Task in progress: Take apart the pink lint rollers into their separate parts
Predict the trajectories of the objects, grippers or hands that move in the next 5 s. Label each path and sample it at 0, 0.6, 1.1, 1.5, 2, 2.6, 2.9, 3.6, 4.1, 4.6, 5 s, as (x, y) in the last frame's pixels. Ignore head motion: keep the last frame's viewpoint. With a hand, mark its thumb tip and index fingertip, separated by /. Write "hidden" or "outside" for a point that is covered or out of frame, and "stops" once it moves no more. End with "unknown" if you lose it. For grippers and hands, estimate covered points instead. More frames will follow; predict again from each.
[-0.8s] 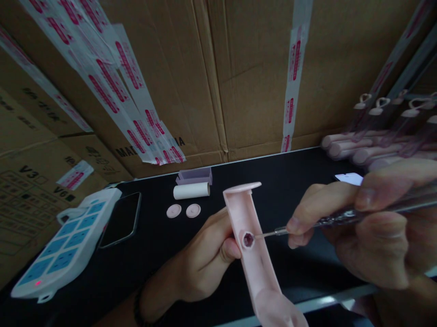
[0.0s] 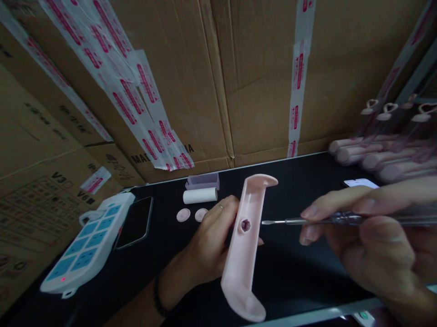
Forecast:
clear-handled screwdriver: (352, 220) (345, 226) (346, 219) (330, 205) (329, 208) (317, 212) (309, 202) (324, 243) (333, 225) (345, 264) (356, 302)
pink roller frame: (244, 243) (259, 235) (260, 231) (257, 232) hidden (266, 230) (270, 235) (268, 237) (270, 238) (268, 232) (269, 237)
translucent purple handle: (244, 225) (251, 225) (251, 221) (246, 213) (247, 217) (242, 218) (238, 218) (231, 226) (231, 229) stops
left hand: (262, 241)/(252, 222) (255, 250)/(263, 219) (253, 237)/(258, 220) (246, 224)/(251, 211) (244, 236)/(255, 205) (254, 233)/(253, 220) (257, 230)/(256, 218) (260, 238)/(252, 224) (261, 244)/(254, 229) (265, 243)/(255, 230) (267, 245)/(256, 230)
right hand: (368, 223)/(371, 213) (365, 234)/(352, 229) (347, 228)/(344, 216) (323, 214)/(329, 209) (317, 219)/(324, 211) (292, 225)/(291, 217) (292, 216)/(291, 212) (295, 257)/(297, 265) (309, 255)/(308, 253) (303, 304)/(272, 288) (304, 304)/(293, 302)

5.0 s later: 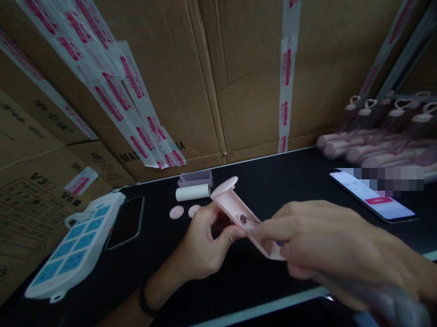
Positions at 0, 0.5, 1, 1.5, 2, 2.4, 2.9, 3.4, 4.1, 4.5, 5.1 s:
clear-handled screwdriver: (328, 277) (307, 193) (312, 185) (277, 224) (282, 231) hidden hidden hidden hidden (316, 255) (292, 290)
pink roller frame: (246, 221) (250, 234) (251, 227) (247, 220) (255, 217) (264, 176) (254, 197) (253, 202) stops
translucent purple handle: (220, 224) (218, 231) (220, 228) (219, 224) (227, 222) (218, 206) (210, 198) (214, 215) (219, 244) (229, 248) (238, 248)
left hand: (253, 234)/(245, 222) (250, 247)/(242, 230) (250, 239)/(243, 226) (242, 227)/(240, 220) (245, 229)/(245, 220) (225, 209)/(232, 205) (222, 200)/(225, 195) (228, 227)/(228, 208) (237, 268)/(225, 239) (250, 268)/(244, 247) (252, 260)/(255, 253)
right hand: (284, 283)/(275, 282) (305, 201)/(308, 195) (314, 184)/(315, 185) (255, 245)/(258, 224) (261, 234)/(278, 237) (270, 190)/(274, 182) (264, 210)/(264, 196) (271, 168)/(269, 170) (276, 171)/(272, 169) (270, 226)/(255, 218) (272, 263)/(244, 246)

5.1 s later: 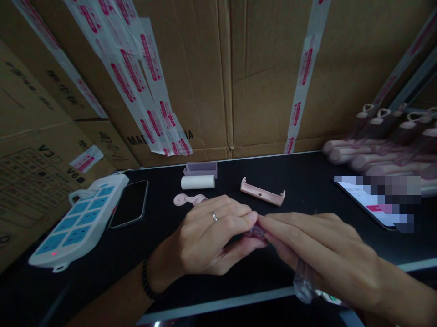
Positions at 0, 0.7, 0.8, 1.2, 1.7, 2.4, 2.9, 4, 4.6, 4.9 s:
clear-handled screwdriver: (302, 272) (302, 258) (301, 258) (302, 266) (305, 265) (303, 194) (303, 174) (298, 173) stops
translucent purple handle: (251, 232) (255, 229) (256, 228) (258, 232) (260, 237) (218, 193) (231, 167) (252, 206) (252, 212) (255, 212)
pink heart-loop cap: (195, 200) (195, 203) (196, 203) (196, 207) (198, 209) (241, 183) (273, 164) (267, 207) (266, 212) (267, 213)
left hand: (262, 245)/(271, 235) (266, 239)/(269, 229) (266, 239)/(268, 229) (269, 242)/(273, 234) (268, 248)/(272, 236) (233, 211)/(233, 188) (209, 167)/(199, 170) (258, 215)/(257, 201) (254, 211)/(251, 205) (254, 213)/(252, 205)
right hand: (282, 249)/(257, 230) (282, 234)/(258, 222) (283, 235)/(259, 224) (285, 242)/(258, 231) (286, 246)/(263, 244) (295, 163)/(289, 161) (279, 175)/(274, 174) (264, 204)/(275, 220) (263, 215)/(254, 214) (260, 221)/(260, 226)

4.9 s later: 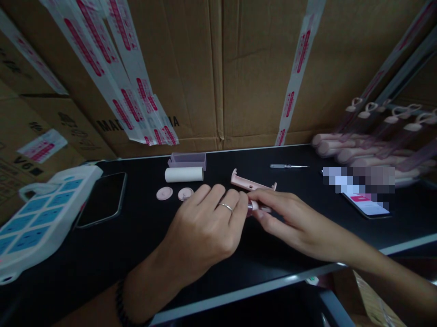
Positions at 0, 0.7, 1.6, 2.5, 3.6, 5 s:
translucent purple handle: (246, 207) (254, 217) (252, 219) (244, 209) (245, 223) (194, 166)
pink heart-loop cap: (258, 207) (263, 215) hidden hidden hidden (241, 202)
left hand: (245, 208)/(242, 199) (254, 216)/(243, 211) (248, 218)/(239, 223) (240, 217)/(237, 208) (244, 227)/(234, 228) (199, 155)/(196, 154)
right hand: (252, 216)/(251, 221) (262, 227)/(263, 231) (259, 227)/(267, 233) (253, 215)/(248, 214) (259, 225)/(257, 231) (238, 206)/(237, 201)

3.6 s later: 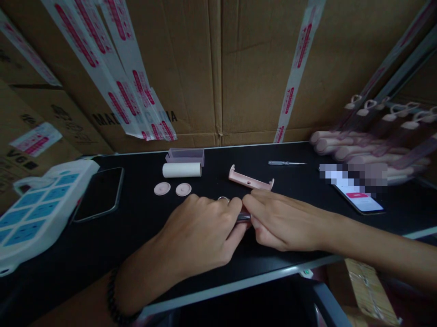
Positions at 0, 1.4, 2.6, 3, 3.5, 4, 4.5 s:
pink roller frame: (251, 181) (251, 181) (246, 180) (220, 172) (227, 166) (227, 166) (207, 179)
translucent purple handle: (242, 218) (191, 161) (197, 193) (195, 193) (201, 187) (197, 189) (192, 193)
pink heart-loop cap: hidden (238, 197) (221, 185) stops
left hand: (240, 222)/(230, 223) (196, 149)/(193, 149) (195, 197)/(195, 188) (191, 197)/(185, 194) (203, 198)/(200, 197) (177, 201)/(177, 193) (184, 200)/(163, 168)
right hand: (255, 220)/(253, 225) (234, 202)/(234, 197) (245, 189)/(246, 181) (221, 178)/(222, 173) (257, 158)/(251, 148) (389, 166)/(390, 157) (215, 197)/(210, 170)

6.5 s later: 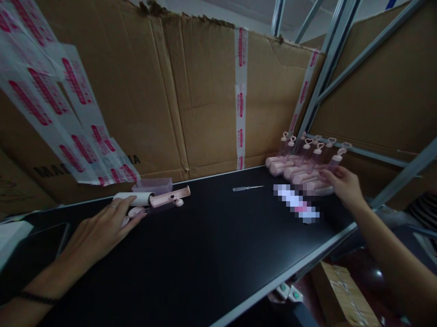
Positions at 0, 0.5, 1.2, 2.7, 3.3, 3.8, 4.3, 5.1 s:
translucent purple handle: hidden (158, 214) hidden (136, 220) hidden hidden hidden hidden
pink lint roller with heart handle: hidden (255, 180) (200, 207) (189, 223) (145, 223) (136, 217) (165, 210) (162, 202)
translucent purple roller cover: hidden (255, 200) (196, 226) (197, 241) (121, 238) (153, 242) (190, 216) (224, 182)

